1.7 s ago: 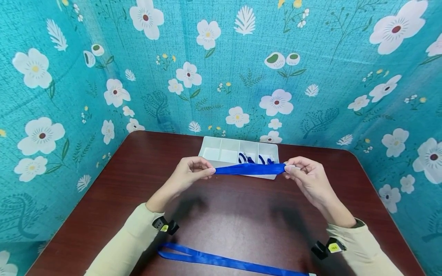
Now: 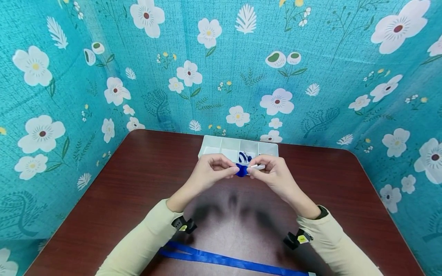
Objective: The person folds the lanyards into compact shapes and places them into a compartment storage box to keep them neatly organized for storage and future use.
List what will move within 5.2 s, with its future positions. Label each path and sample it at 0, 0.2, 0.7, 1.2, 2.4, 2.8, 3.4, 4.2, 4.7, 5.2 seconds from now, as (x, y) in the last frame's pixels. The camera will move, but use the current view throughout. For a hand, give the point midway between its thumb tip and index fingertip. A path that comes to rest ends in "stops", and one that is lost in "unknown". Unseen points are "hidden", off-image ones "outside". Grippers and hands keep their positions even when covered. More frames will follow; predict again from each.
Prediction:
blue lanyard with white clip: (242, 171) (242, 169) (243, 166) (246, 161) (242, 161) (242, 164) (240, 164) (243, 165) stops
left hand: (240, 170) (242, 170) (244, 167) (243, 166) (247, 168) (244, 167) (237, 163) (233, 164) (231, 169) (230, 168)
right hand: (252, 170) (248, 170) (248, 167) (249, 166) (250, 166) (253, 165) (257, 165) (264, 164) stops

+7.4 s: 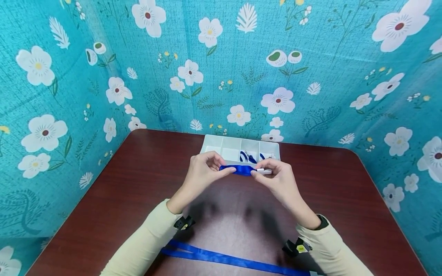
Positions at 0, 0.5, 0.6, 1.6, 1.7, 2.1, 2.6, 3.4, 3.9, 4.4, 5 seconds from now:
blue lanyard with white clip: (241, 170) (240, 171) (240, 171) (243, 165) (243, 165) (244, 163) (243, 163) (243, 170) (246, 168) (245, 160) (243, 162)
left hand: (233, 169) (235, 169) (236, 169) (244, 167) (245, 168) (245, 165) (245, 167) (247, 171) (248, 172) (246, 163) (245, 165)
right hand: (257, 171) (253, 173) (254, 173) (250, 169) (250, 168) (249, 166) (247, 168) (251, 173) (253, 168) (255, 160) (249, 157)

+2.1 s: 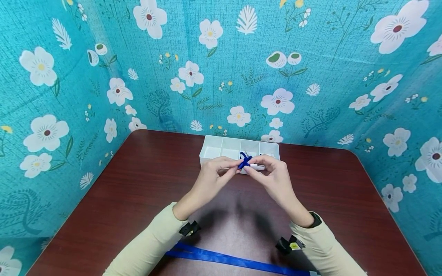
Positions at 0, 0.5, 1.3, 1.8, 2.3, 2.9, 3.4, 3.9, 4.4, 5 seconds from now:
blue lanyard with white clip: (244, 163) (243, 163) (243, 170) (246, 168) (245, 161) (243, 162) (243, 160) (247, 160) (248, 160) (247, 154)
left hand: (245, 165) (245, 167) (247, 171) (248, 172) (246, 164) (245, 165) (241, 159) (221, 147) (210, 141) (207, 138)
right hand: (249, 166) (247, 168) (251, 173) (253, 168) (255, 160) (249, 157) (251, 154) (252, 152) (255, 152) (253, 147)

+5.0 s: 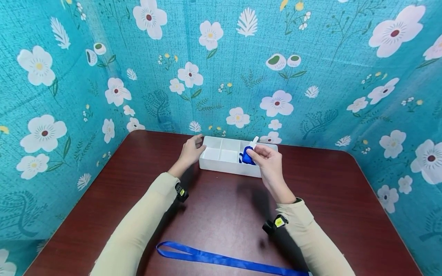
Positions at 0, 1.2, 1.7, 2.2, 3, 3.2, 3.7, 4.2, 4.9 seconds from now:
blue lanyard with white clip: (247, 156) (241, 148) (234, 149) (230, 150) (228, 156) (228, 157) hidden hidden (225, 155)
right hand: (253, 149) (246, 142) (239, 143) (235, 144) (232, 151) stops

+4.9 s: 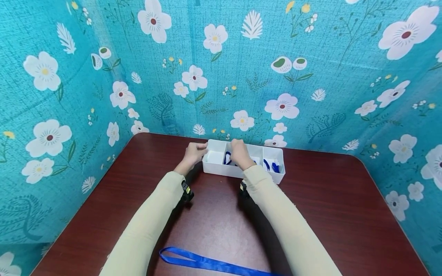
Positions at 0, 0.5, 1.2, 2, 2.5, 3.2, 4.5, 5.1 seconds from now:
left hand: (211, 147) (211, 147) (210, 146) (209, 158) (215, 172) (216, 207) (191, 242) (182, 248)
right hand: (235, 153) (234, 149) (239, 158) (252, 187) (270, 197) (290, 222) (319, 275) outside

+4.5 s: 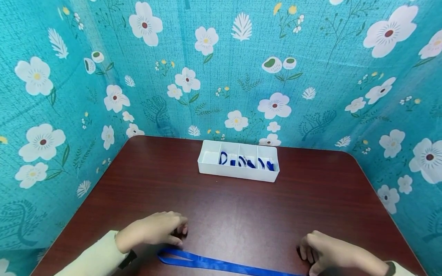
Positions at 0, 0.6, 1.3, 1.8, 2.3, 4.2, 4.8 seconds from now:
blue lanyard with white clip: (233, 268) (233, 268) (233, 268) (233, 268) (233, 268) (235, 260) (238, 249)
left hand: (187, 241) (178, 248) (178, 250) (177, 251) (172, 253) (172, 241) (171, 232)

